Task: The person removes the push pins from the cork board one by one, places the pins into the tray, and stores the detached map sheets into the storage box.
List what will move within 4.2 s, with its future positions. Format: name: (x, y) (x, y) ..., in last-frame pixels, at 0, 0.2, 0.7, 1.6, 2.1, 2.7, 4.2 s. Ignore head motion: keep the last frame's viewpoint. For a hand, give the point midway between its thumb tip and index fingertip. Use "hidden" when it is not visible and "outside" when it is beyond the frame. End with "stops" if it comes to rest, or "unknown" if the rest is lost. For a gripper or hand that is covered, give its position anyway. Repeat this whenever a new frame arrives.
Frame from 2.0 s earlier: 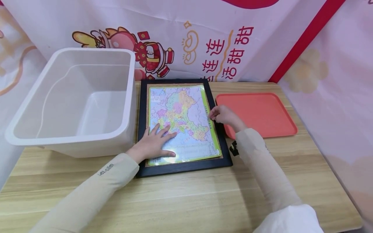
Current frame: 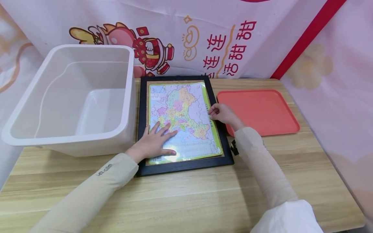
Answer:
small metal push pin: (210, 116) (211, 116) (210, 117) (208, 117) (211, 118) (218, 115) (244, 119)
right hand: (207, 116) (207, 116) (207, 117) (205, 118) (207, 116) (213, 112) (245, 113)

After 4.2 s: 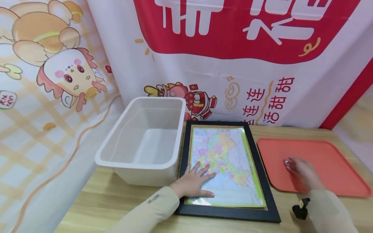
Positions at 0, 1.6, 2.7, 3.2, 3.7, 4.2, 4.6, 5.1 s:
small metal push pin: (287, 162) hidden hidden (280, 159) stops

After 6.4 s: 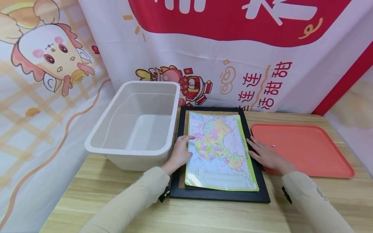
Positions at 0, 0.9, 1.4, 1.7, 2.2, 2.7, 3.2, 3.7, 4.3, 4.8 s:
colorful green-bordered map sheet: (218, 149) (220, 142) (222, 138) (223, 137) (222, 133) (219, 124) (212, 115) (196, 105) (169, 98) (162, 100)
left hand: (190, 146) (193, 134) (196, 129) (197, 127) (197, 124) (190, 115) (177, 106) (159, 100) (132, 96) (124, 100)

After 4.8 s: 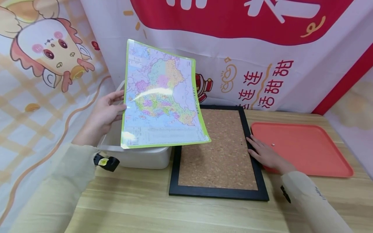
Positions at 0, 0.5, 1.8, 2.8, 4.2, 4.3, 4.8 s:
colorful green-bordered map sheet: (162, 97) (162, 101) (153, 98) (136, 103) (127, 106) stops
left hand: (123, 97) (125, 99) (115, 101) (99, 104) (89, 98) stops

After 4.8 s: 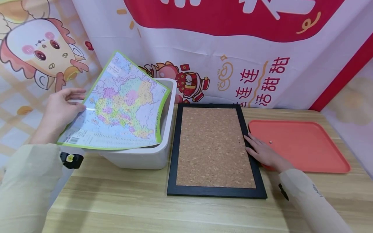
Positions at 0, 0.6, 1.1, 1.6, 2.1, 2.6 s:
left hand: (84, 98) (86, 95) (92, 95) (93, 97) (91, 100) (91, 102)

